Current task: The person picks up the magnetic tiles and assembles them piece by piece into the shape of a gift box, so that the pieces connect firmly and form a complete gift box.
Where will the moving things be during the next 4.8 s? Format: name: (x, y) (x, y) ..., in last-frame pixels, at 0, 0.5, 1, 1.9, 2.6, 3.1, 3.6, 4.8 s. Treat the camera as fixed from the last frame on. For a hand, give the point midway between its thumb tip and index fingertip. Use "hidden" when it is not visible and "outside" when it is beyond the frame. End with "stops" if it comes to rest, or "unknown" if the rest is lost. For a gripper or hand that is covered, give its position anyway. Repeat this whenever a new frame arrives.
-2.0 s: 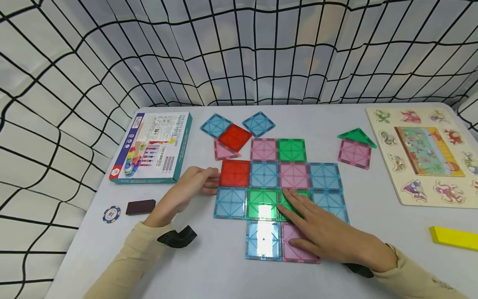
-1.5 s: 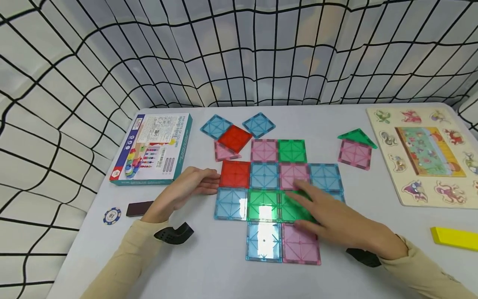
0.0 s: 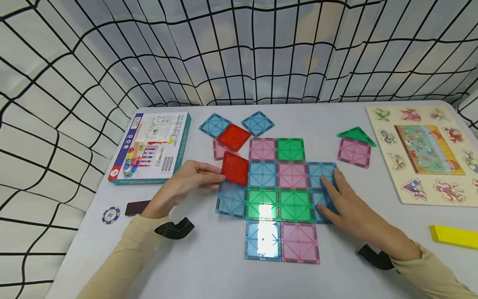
left hand: (213, 176) (226, 172) (236, 173) (236, 174) (237, 174) (235, 170) stops

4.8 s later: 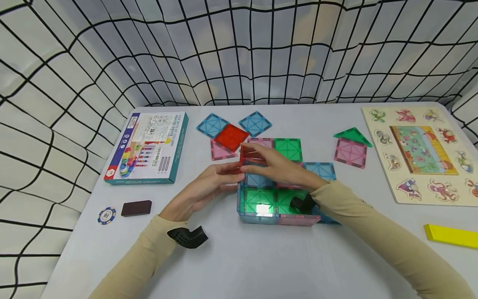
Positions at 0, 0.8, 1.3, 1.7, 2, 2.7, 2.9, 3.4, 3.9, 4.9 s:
left hand: (233, 169) (234, 169) (232, 169) (234, 172) (235, 173) (234, 174) (234, 173) (226, 153) (231, 137) (236, 147)
right hand: (233, 157) (300, 149) (326, 173) (336, 168) (342, 166) (305, 171) (307, 166) (299, 135) (299, 131) (295, 147)

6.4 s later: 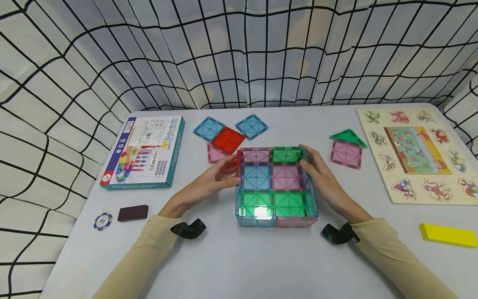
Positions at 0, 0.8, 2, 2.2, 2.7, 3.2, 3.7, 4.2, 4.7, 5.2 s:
pink square magnetic tile: (347, 154) (347, 154) (347, 154) (347, 154) (346, 153) (346, 154) (343, 154) (350, 138) (368, 134) (358, 132)
green triangular magnetic tile: (348, 138) (348, 138) (348, 138) (348, 138) (348, 138) (346, 137) (346, 138) (335, 136) (352, 144) (352, 148)
left hand: (230, 166) (231, 169) (230, 160) (223, 154) (212, 155) (222, 154) (221, 150) (243, 165) (239, 168) (238, 169)
right hand: (291, 153) (291, 153) (294, 153) (305, 147) (335, 155) (336, 155) (332, 157) (346, 147) (360, 136) (352, 130)

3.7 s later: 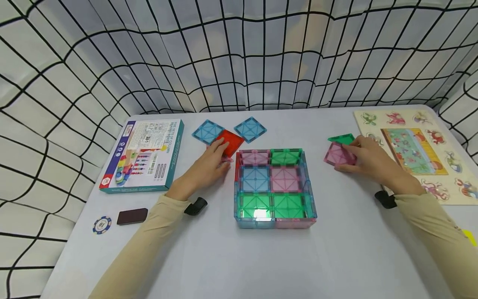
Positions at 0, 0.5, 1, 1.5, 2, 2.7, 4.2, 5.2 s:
pink square magnetic tile: (341, 155) (348, 140) (365, 136) (355, 133) (285, 151) (253, 160) (254, 166) (254, 166)
green triangular magnetic tile: (344, 140) (333, 138) (349, 145) (349, 149) (347, 143) stops
left hand: (220, 153) (242, 167) (238, 170) (237, 171) (237, 170) (235, 163) stops
right hand: (330, 159) (344, 148) (357, 138) (349, 131) (283, 154) (248, 166) (278, 132) (243, 131)

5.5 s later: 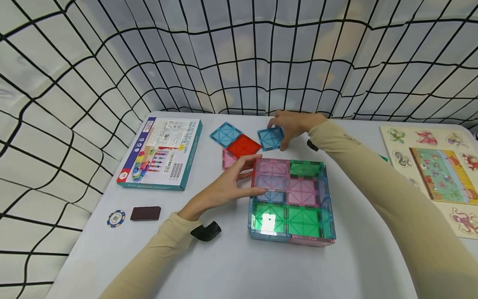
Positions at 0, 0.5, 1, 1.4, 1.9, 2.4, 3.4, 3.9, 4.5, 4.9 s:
blue square magnetic tile: (271, 138) (288, 127) (321, 151) (314, 177) stops
left hand: (253, 172) (253, 172) (254, 171) (254, 171) (254, 171) (252, 175) (252, 174) (252, 173) (254, 175) (227, 145)
right hand: (264, 139) (281, 127) (312, 153) (306, 177) (303, 179) (302, 178) (314, 177) (313, 176) (315, 171) (312, 174)

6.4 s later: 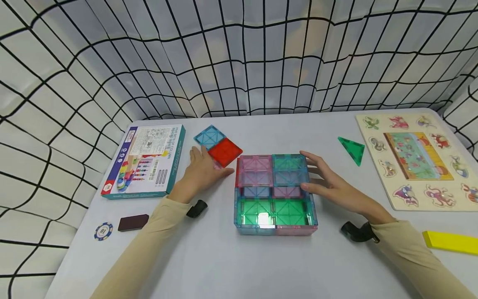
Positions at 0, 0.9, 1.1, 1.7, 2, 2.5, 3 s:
blue square magnetic tile: (210, 138) (220, 144) (221, 143) (220, 139) (219, 138) (218, 141) (215, 139)
red square magnetic tile: (225, 152) (222, 166) (222, 166) (222, 165) (222, 165) (221, 163) (220, 161)
pink triangular magnetic tile: (217, 166) (202, 174) (204, 171) stops
left hand: (209, 157) (208, 156) (213, 140) (215, 140) (214, 142) (213, 140) (210, 137)

